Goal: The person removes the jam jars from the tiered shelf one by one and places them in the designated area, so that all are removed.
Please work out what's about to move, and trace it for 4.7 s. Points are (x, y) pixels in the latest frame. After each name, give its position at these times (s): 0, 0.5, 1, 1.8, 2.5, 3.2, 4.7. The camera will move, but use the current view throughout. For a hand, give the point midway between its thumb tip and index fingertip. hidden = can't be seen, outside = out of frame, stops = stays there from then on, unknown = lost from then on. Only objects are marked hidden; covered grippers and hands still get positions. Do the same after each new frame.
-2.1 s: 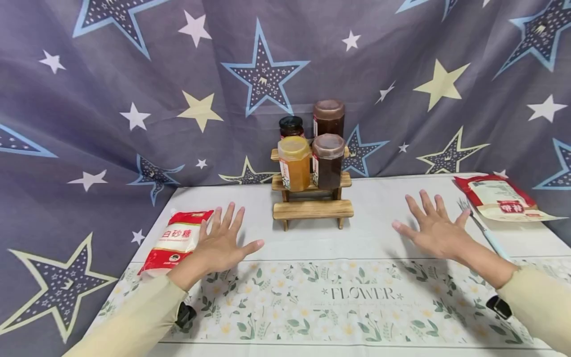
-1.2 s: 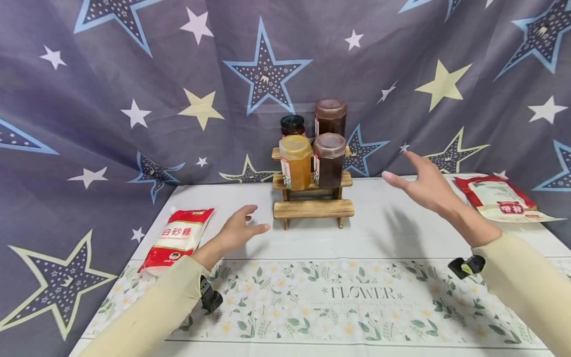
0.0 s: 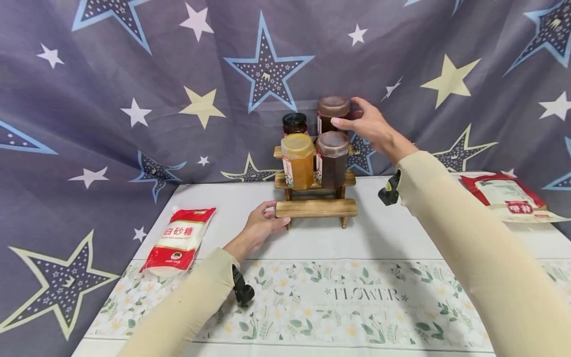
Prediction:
dark red jam jar with clear lid: (333, 115) (333, 115) (333, 115) (377, 117) (399, 163) (388, 182) (388, 185)
right hand: (336, 109) (326, 113) (323, 112) (368, 107) (392, 152) (382, 170) (387, 168)

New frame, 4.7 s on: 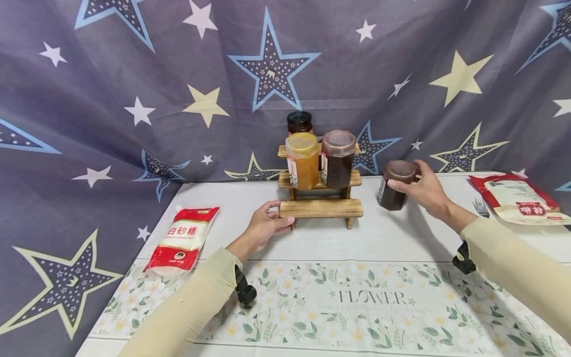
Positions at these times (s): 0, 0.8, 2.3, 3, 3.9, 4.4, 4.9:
small jam jar with black lid: (300, 123) (300, 123) (297, 125) (296, 124) (330, 94) (367, 99) (405, 132)
right hand: (395, 168) (361, 100) (288, 116) (287, 120) (321, 78) (359, 81) (394, 117)

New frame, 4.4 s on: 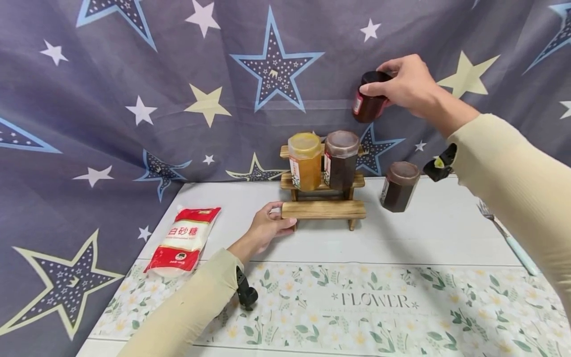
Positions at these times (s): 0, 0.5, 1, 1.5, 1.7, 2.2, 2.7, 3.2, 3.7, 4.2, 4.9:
small jam jar with black lid: (371, 97) (409, 130) (440, 153) (450, 168) (449, 179) (444, 193) (443, 194) (443, 194) (452, 190) stops
right hand: (362, 80) (398, 115) (429, 142) (439, 157) (438, 167) (434, 180) (433, 182) (435, 177) (428, 154) (390, 142) (339, 143)

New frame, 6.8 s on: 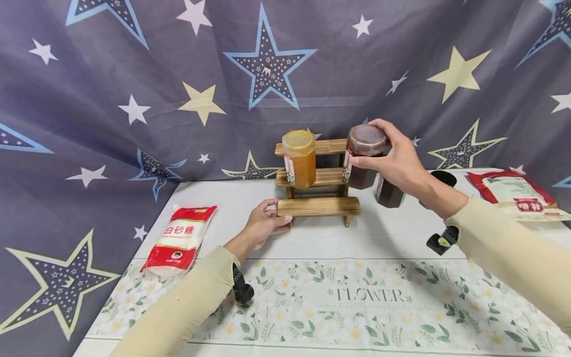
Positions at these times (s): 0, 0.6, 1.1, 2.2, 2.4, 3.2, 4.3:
dark purple jam jar with clear lid: (364, 157) (392, 174) (403, 196) (407, 207) (407, 207) (406, 201) (406, 201)
right hand: (353, 142) (382, 161) (394, 182) (400, 194) (401, 194) (395, 156) (296, 142)

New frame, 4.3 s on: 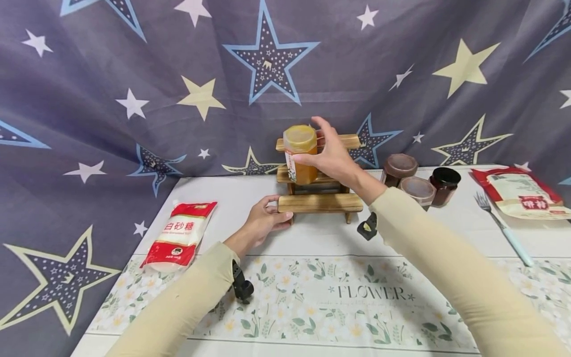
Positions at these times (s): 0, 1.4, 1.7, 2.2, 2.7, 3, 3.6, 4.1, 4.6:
yellow jam jar: (301, 155) (309, 156) (328, 158) (358, 165) (425, 156) (459, 155) (477, 178) (462, 202) (456, 208)
right hand: (297, 138) (298, 143) (316, 144) (348, 150) (419, 141) (456, 138) (472, 161) (457, 185) (450, 195)

